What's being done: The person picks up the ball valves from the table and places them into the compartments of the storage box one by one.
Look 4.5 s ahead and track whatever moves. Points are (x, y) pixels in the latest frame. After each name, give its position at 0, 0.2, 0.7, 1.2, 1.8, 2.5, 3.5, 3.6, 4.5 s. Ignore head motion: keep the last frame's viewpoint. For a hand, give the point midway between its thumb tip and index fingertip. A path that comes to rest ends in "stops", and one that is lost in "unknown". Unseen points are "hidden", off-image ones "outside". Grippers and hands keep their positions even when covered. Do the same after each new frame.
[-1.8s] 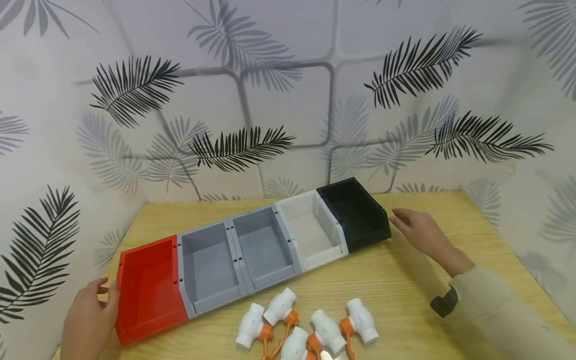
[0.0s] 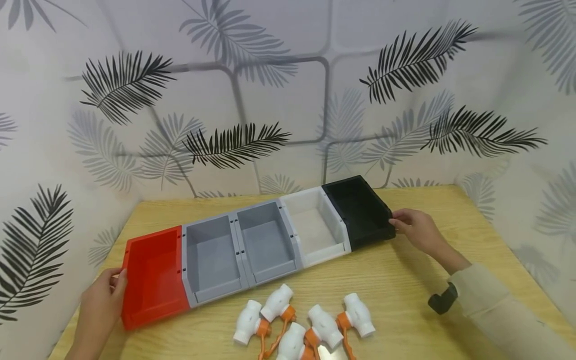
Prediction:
multicolored five-compartment storage box: (267, 244) (270, 243) (280, 239) (290, 235) (295, 233) stops
left hand: (138, 265) (145, 259) (160, 245) (175, 232) (182, 226) (183, 223) (180, 211) (180, 212) (184, 215)
right hand: (385, 216) (389, 218) (402, 224) (415, 230) (421, 232) (420, 229) (367, 315) (361, 330) (352, 351)

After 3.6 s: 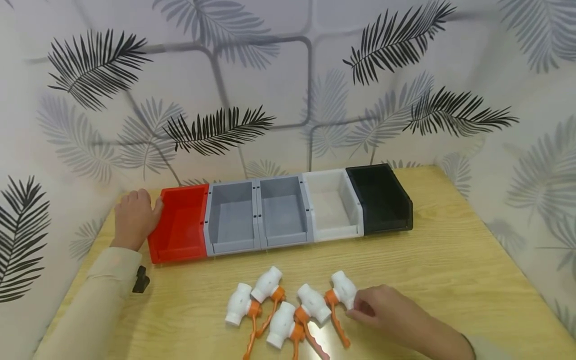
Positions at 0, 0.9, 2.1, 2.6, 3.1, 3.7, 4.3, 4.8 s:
white ball valve with orange handle: (340, 294) (342, 294) (341, 287) (346, 280) (363, 248) (391, 204) (389, 189) (377, 185)
right hand: (347, 304) (339, 323) (347, 303) (352, 296) (367, 269) (390, 230) (388, 211) (375, 203)

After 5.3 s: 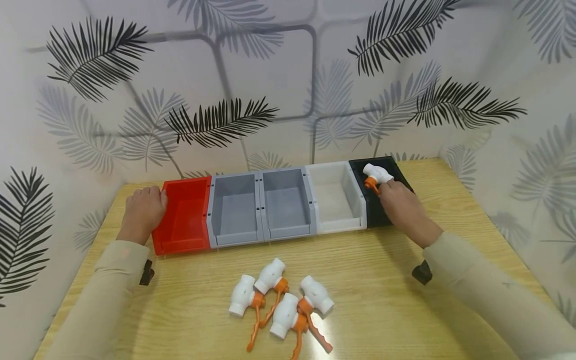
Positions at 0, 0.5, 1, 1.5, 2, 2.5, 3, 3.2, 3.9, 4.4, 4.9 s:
right hand: (375, 195) (373, 195) (370, 198) (369, 197) (369, 198) (369, 196) (362, 213) (357, 227) (322, 300) (320, 325) (322, 328)

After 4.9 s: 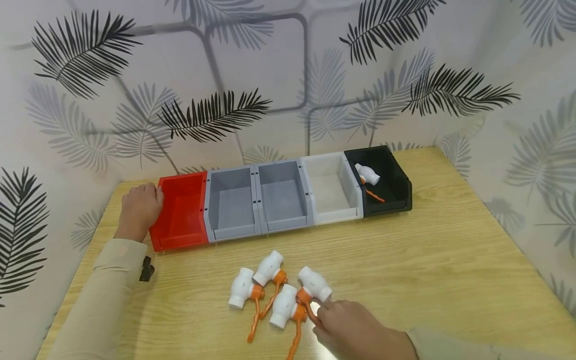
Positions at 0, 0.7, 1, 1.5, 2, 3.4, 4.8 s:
white ball valve with orange handle: (311, 288) (313, 285) (314, 284) (314, 285) (319, 275) (332, 180) (324, 180)
right hand: (321, 316) (327, 301) (329, 299) (327, 292) (330, 284) (335, 200) (324, 197)

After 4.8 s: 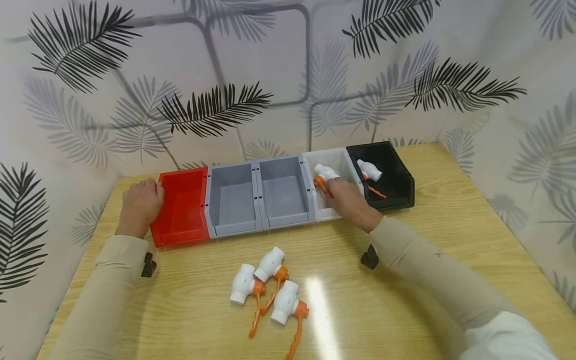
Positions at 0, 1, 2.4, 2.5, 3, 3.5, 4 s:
right hand: (326, 193) (324, 194) (322, 194) (321, 193) (331, 196) (332, 240) (319, 285)

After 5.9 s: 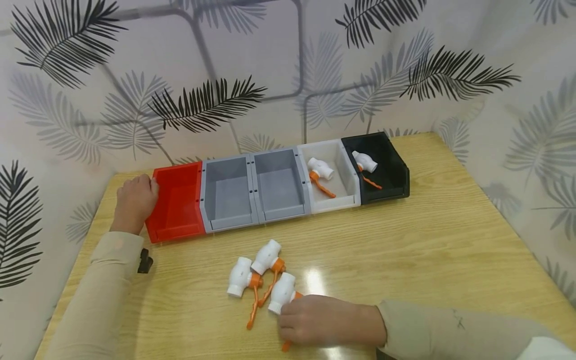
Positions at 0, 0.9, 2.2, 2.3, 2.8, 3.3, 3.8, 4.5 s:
white ball valve with orange handle: (287, 296) (301, 290) (311, 204) (308, 199) (299, 173) (291, 164) (284, 168) (284, 175)
right hand: (289, 322) (293, 312) (299, 228) (298, 222) (287, 197) (284, 186) (280, 190) (277, 195)

